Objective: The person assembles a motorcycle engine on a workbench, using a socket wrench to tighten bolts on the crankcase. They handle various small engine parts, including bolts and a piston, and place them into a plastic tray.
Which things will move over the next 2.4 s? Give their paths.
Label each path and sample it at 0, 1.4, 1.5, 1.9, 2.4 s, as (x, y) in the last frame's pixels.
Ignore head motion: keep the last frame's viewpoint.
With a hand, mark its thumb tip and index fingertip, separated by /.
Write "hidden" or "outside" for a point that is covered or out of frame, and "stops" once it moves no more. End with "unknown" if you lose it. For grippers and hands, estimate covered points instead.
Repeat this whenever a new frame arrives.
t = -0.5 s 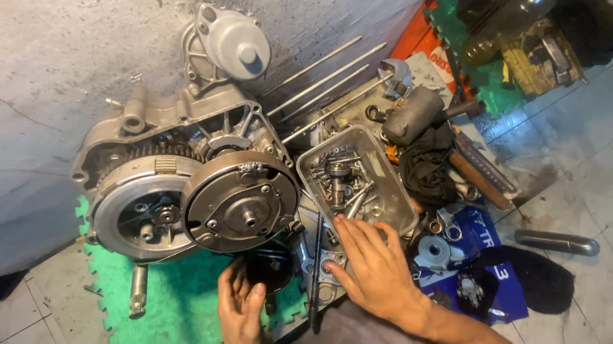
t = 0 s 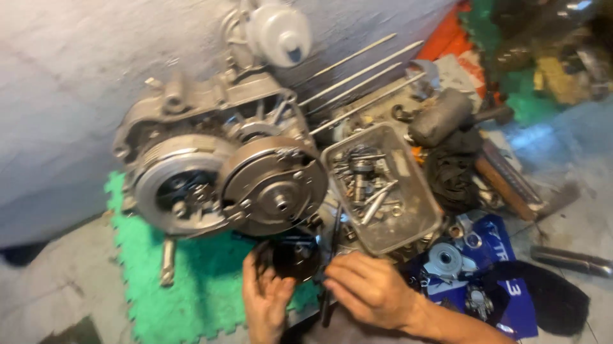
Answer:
clear plastic tray of bolts: (380, 186) (376, 183) (377, 180) (371, 183) (367, 196)
round black cup: (290, 258) (230, 256) stops
steel camshaft with bearing: (361, 176) (361, 176) (364, 165) (369, 184) (375, 212)
left hand: (291, 280)/(264, 245) (375, 221)/(367, 201) (375, 209)/(378, 171) (372, 201)/(379, 172) (378, 267)/(385, 240)
right hand: (329, 287)/(328, 274) (411, 184)/(414, 156) (410, 182)/(413, 154) (407, 173)/(407, 148) (411, 185)/(411, 161)

